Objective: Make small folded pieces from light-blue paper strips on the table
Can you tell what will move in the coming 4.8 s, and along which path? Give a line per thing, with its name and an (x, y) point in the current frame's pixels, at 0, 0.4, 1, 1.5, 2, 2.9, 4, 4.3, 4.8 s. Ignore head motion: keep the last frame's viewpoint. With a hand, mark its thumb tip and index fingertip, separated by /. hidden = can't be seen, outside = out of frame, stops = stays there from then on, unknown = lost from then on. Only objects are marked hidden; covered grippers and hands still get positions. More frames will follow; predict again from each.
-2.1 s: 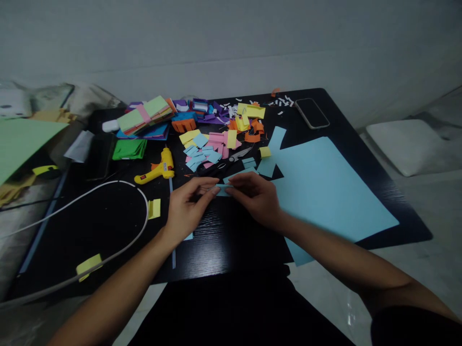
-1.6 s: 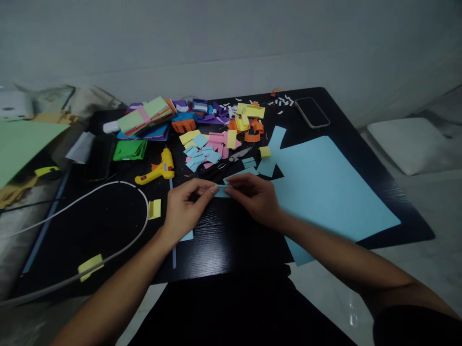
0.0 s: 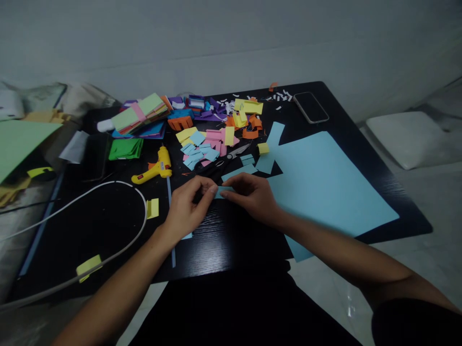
right hand: (220, 196)/(223, 187) (222, 189)/(225, 186) (222, 187)/(223, 189) (221, 190)/(221, 190) (222, 189)/(220, 188) (222, 187)/(225, 188) (224, 189)/(217, 180) (222, 189)/(226, 182) (227, 187)/(223, 188)

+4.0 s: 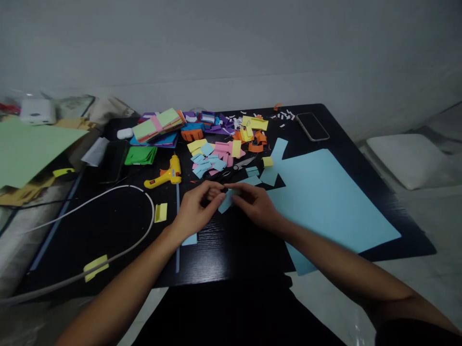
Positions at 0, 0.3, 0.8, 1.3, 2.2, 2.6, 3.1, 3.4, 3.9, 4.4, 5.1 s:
left hand: (223, 194)/(223, 190) (227, 199)/(228, 192) (225, 198)/(226, 197) (226, 197)/(225, 198) (225, 197)/(223, 199) (224, 196)/(223, 198) (228, 199)/(223, 206) (226, 197)/(225, 193) (223, 197)/(226, 197) (227, 197)/(227, 198) (230, 204)/(227, 201)
right hand: (230, 197)/(224, 189) (229, 198)/(232, 191) (234, 195)/(230, 197) (228, 200)/(229, 193) (230, 197)/(227, 198) (228, 199)/(227, 193) (228, 199)/(232, 191) (228, 199)/(229, 194) (232, 196)/(231, 196) (228, 201)/(231, 192) (230, 194)/(233, 193)

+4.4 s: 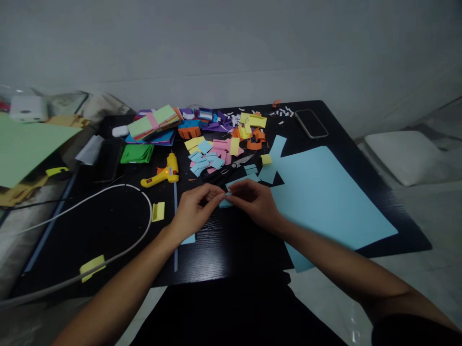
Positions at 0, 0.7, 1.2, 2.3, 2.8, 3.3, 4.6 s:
light-blue paper strip: (225, 201) (226, 195) (226, 196) (225, 195) (225, 194) (227, 193) (223, 190)
left hand: (225, 196)/(225, 196) (228, 202)/(225, 199) (223, 195)/(221, 193) (224, 198)/(217, 200) (224, 197)/(224, 192) (224, 195)/(226, 192) (223, 193)/(221, 183)

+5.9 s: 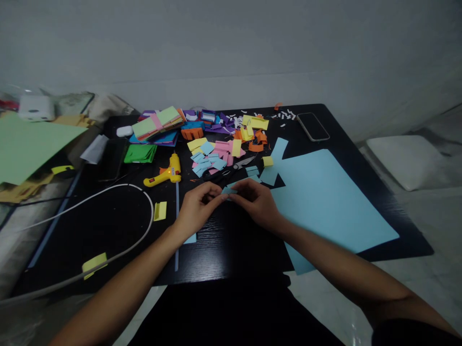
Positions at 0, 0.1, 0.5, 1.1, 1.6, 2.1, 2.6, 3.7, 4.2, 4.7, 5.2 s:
yellow hot glue gun: (171, 172) (171, 172) (171, 172) (171, 172) (171, 172) (171, 172) (171, 172) (196, 189) (202, 195) stops
left hand: (226, 196)/(223, 196) (227, 197)/(225, 196) (228, 198)/(226, 197) (227, 196)/(226, 197) (225, 198)/(223, 203) (226, 197)/(224, 201) (222, 192)/(223, 194) (198, 194)/(198, 188) (203, 200)/(198, 202) (205, 199)/(196, 204) (206, 202)/(197, 207)
right hand: (229, 196)/(232, 190) (228, 196)/(231, 190) (230, 193)/(231, 189) (228, 197)/(230, 188) (228, 197)/(230, 191) (226, 200)/(228, 190) (233, 190)/(229, 186) (231, 192)/(237, 189) (233, 189)/(237, 185) (232, 188)/(236, 185) (233, 185)/(236, 182)

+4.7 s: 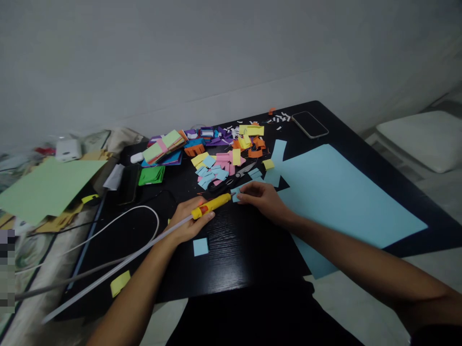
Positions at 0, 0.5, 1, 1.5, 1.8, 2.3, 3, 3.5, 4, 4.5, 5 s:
light-blue paper strip: (236, 194) (236, 193) (235, 194) (238, 199) (234, 209) (228, 205) (230, 205) (229, 204) (236, 192) (235, 193) (238, 189)
yellow hot glue gun: (210, 206) (211, 208) (209, 207) (201, 191) (210, 199) (209, 200) (217, 209) (215, 211) (205, 204) (212, 204) (213, 207)
left hand: (212, 210)/(204, 216) (214, 213)/(205, 218) (212, 212)/(202, 219) (208, 197)/(204, 198) (230, 211)/(217, 204) (229, 211)/(215, 204) (229, 216)/(218, 207) (228, 214)/(218, 206) (213, 208)/(211, 209) (219, 210)/(208, 215) (220, 214)/(206, 219)
right hand: (235, 197)/(240, 192) (236, 193)/(239, 190) (236, 195)/(239, 192) (234, 206)/(243, 192) (227, 221)/(230, 202) (230, 206)/(234, 197) (232, 207)/(231, 206) (228, 212)/(233, 205) (237, 195)/(239, 190) (236, 197)/(238, 191) (239, 191)/(241, 187)

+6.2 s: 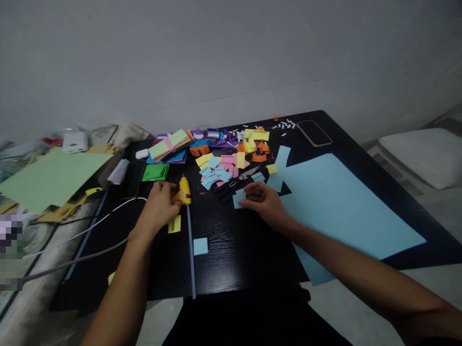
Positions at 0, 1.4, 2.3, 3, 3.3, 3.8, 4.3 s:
light-blue paper strip: (239, 201) (235, 206) (225, 199) (222, 196) stops
light-blue paper strip: (242, 191) (242, 191) (242, 191) (242, 191) (242, 191) (245, 191) (234, 210)
left hand: (177, 200)/(178, 188) (232, 207)/(229, 211) (223, 200)/(221, 192) (283, 236)/(269, 234) (269, 230)/(265, 235) (212, 193)/(205, 208) (234, 209)/(225, 214)
right hand: (239, 203)/(245, 192) (232, 213)/(234, 214) (233, 202)/(232, 213) (253, 175)/(240, 198) (253, 178)/(245, 196) (253, 192)/(247, 192) (233, 209)/(235, 208)

